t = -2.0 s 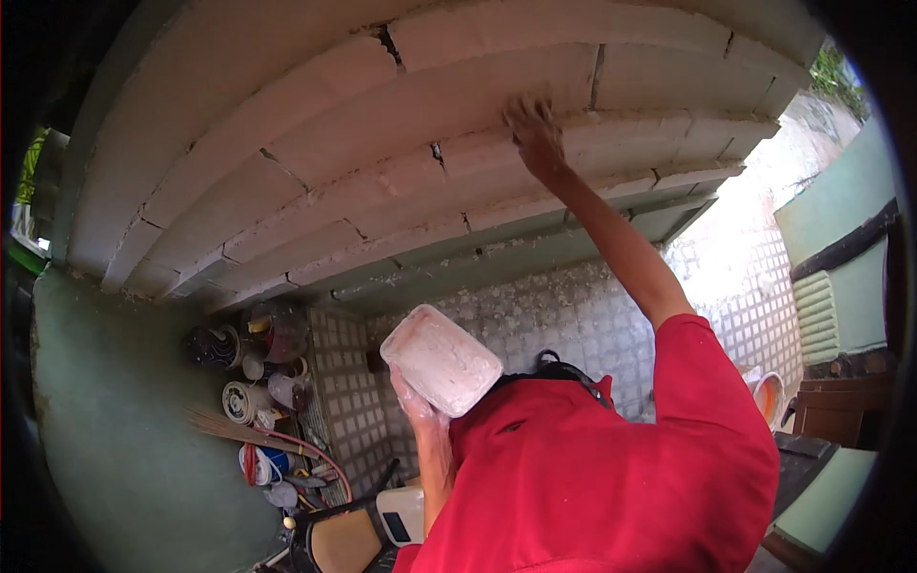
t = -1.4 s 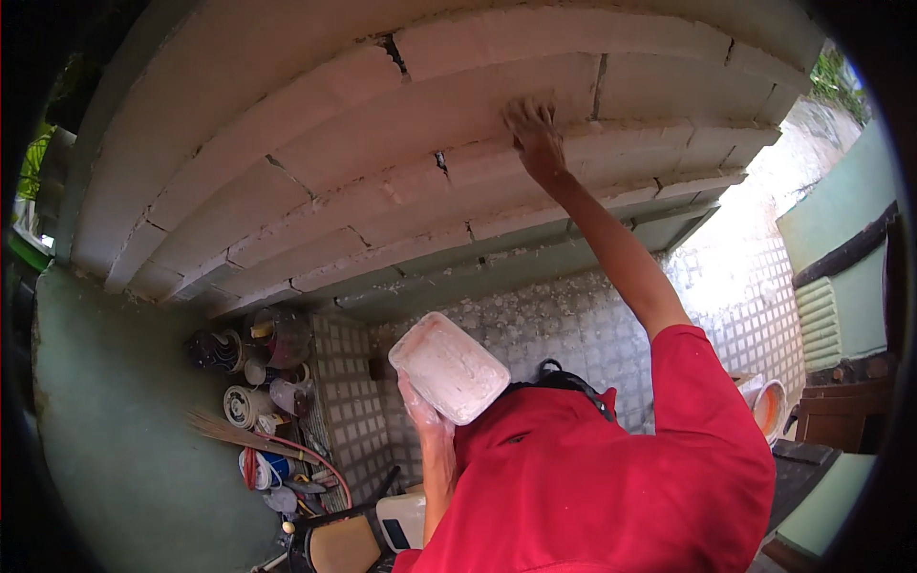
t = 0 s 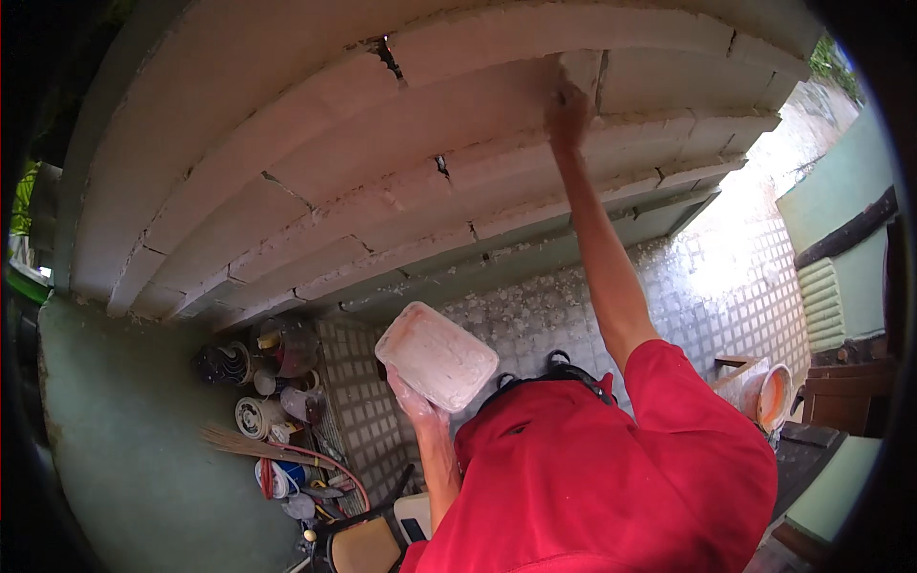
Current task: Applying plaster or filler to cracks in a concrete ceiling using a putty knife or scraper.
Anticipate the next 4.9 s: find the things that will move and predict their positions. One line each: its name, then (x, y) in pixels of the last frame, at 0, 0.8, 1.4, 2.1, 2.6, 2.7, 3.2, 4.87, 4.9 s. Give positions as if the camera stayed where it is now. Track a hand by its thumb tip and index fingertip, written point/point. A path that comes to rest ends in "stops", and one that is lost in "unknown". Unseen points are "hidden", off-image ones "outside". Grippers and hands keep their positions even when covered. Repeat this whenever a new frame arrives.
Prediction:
white rectangular plastic plaster tub: (437, 357) (441, 347) (427, 352) (437, 335) (456, 316) (460, 316) (468, 310) (513, 307) (514, 309)
red plastic putty scraper: (563, 83) (455, 118) (487, 123) (510, 177) (507, 287) (511, 291) (513, 292) (541, 302) (542, 303)
left hand: (385, 365)/(402, 337) (390, 353)/(409, 328) (377, 361)/(394, 336) (385, 341)/(406, 318) (411, 308)/(438, 289) (416, 308)/(441, 291) (428, 304)/(443, 288) (477, 294)/(489, 289) (479, 295)/(491, 289)
right hand: (550, 96)/(549, 86) (479, 136)/(467, 115) (501, 126)/(492, 104) (527, 158)/(517, 149) (507, 276)/(507, 273) (507, 281)/(512, 278) (521, 294)/(516, 274) (543, 292)/(540, 288) (544, 293)/(542, 289)

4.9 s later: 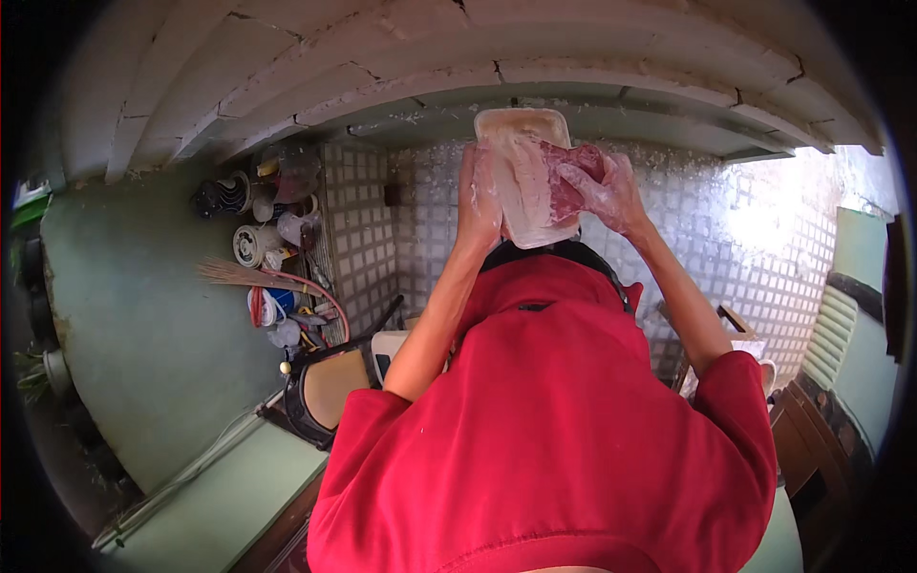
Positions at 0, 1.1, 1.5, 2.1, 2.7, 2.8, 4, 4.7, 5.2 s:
white rectangular plastic plaster tub: (524, 175) (454, 169) (401, 186) (382, 203) (387, 203) (387, 203) (374, 220) stops
red plastic putty scraper: (560, 179) (598, 26) outside outside outside outside outside outside outside
left hand: (485, 148)/(504, 143) (397, 158)/(430, 141) (351, 181)/(379, 158) (336, 202)/(359, 179) unknown
right hand: (565, 170)/(566, 162) (617, 40)/(615, 10) outside outside outside outside outside outside outside

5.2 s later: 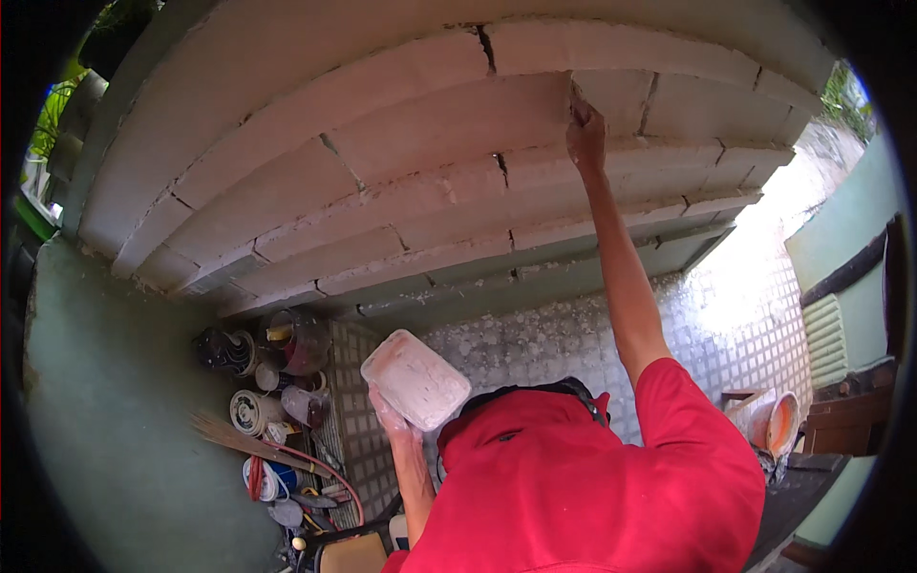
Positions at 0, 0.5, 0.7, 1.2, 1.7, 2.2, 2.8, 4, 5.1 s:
white rectangular plastic plaster tub: (415, 380) (398, 390) (391, 392) (403, 392) (395, 392) (387, 391) (393, 396) (386, 405) (387, 404)
red plastic putty scraper: (575, 97) (485, 114) (449, 123) (598, 102) (561, 101) (435, 128) (591, 101) (507, 112) (518, 111)
left hand: (368, 383)/(386, 359) (351, 393)/(370, 369) (347, 397)/(366, 373) (357, 395)/(374, 375) unknown
right hand: (576, 120)/(571, 101) (490, 135)/(481, 112) (460, 143)/(458, 129) (598, 114)/(595, 96) (562, 115)/(557, 91) (450, 149)/(442, 121) (585, 113)/(584, 97) (499, 131)/(492, 102) (508, 138)/(499, 111)

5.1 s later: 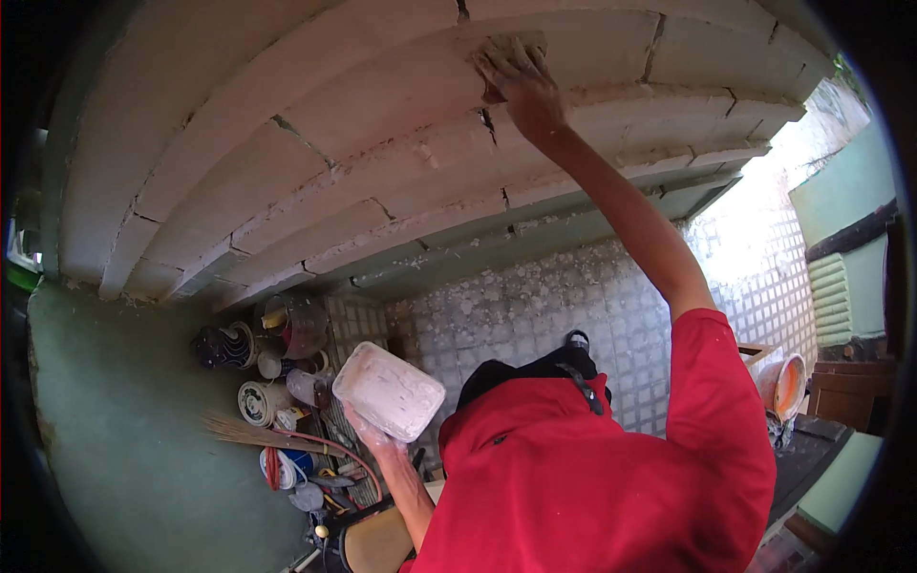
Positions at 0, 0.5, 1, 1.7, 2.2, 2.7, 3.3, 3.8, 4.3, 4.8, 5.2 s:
white rectangular plastic plaster tub: (388, 391) (385, 391) (381, 393) (362, 384) (342, 378) (339, 379) (336, 384) (334, 388) (331, 391) (339, 395) (343, 387)
red plastic putty scraper: (506, 60) (481, 62) (478, 65) (553, 60) (434, 92) (471, 79) (521, 61) (542, 70) (414, 99) (510, 89) (502, 61)
left hand: (341, 401)/(357, 372) (338, 403)/(354, 374) (334, 403)/(351, 375) (315, 394)/(332, 368) (293, 384)/(311, 361) (291, 382)/(311, 360) unknown
right hand: (496, 91)/(484, 61) (473, 101)/(459, 72) (472, 98)/(458, 69) (550, 82)/(544, 63) (446, 108)/(439, 79) (478, 102)/(469, 76) (514, 72)/(514, 53) (525, 85)/(524, 69) (423, 117)/(413, 91) (499, 114)/(485, 82) (489, 95)/(477, 66)

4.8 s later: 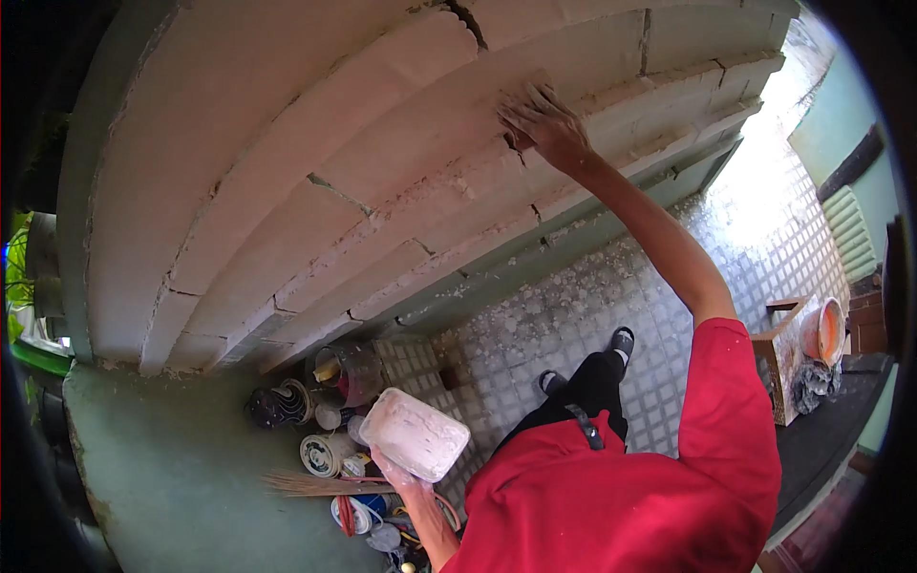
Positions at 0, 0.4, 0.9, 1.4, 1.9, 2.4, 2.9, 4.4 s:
white rectangular plastic plaster tub: (414, 434) (417, 425) (420, 415) (413, 421) (412, 429) (410, 432) (409, 421) (398, 419)
red plastic putty scraper: (523, 109) (512, 83) (573, 76) (438, 150) (464, 113) (446, 129) (511, 148) (500, 124)
left hand: (369, 443)/(384, 416) (370, 436)/(385, 410) (373, 425)/(389, 400) (368, 432)/(382, 406) (366, 438)/(382, 412) (365, 444)/(380, 417) (362, 432)/(379, 404) (353, 431)/(368, 402)
right hand: (517, 135)/(500, 107) (506, 119)/(490, 92) (569, 94)/(564, 81) (448, 161)/(445, 142) (471, 128)/(461, 105) (440, 160)/(426, 129) (495, 163)/(490, 144) (489, 133)/(491, 131)

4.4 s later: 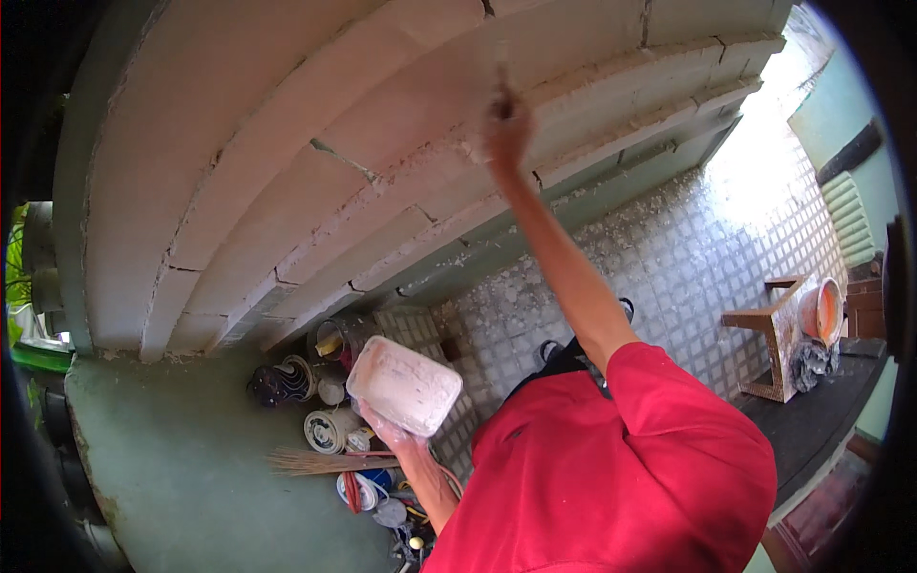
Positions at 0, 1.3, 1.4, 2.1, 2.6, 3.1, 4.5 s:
white rectangular plastic plaster tub: (404, 387) (403, 383) (405, 381) (401, 401) (401, 411) (401, 402) (433, 415)
red plastic putty scraper: (503, 89) (460, 119) (418, 89) (421, 135) (436, 83) (404, 117) (424, 156)
left hand: (359, 400)/(373, 371) (358, 396)/(372, 367) (359, 393)/(373, 365) (357, 419)/(370, 388) (359, 430)/(371, 401) (357, 421)/(371, 393) (393, 439)/(402, 408)
right hand: (492, 98)/(493, 95) (456, 131)/(432, 112) (426, 121)/(399, 101) (420, 145)/(396, 130) (430, 90)/(431, 82) (407, 136)/(380, 122) (419, 166)/(400, 149)

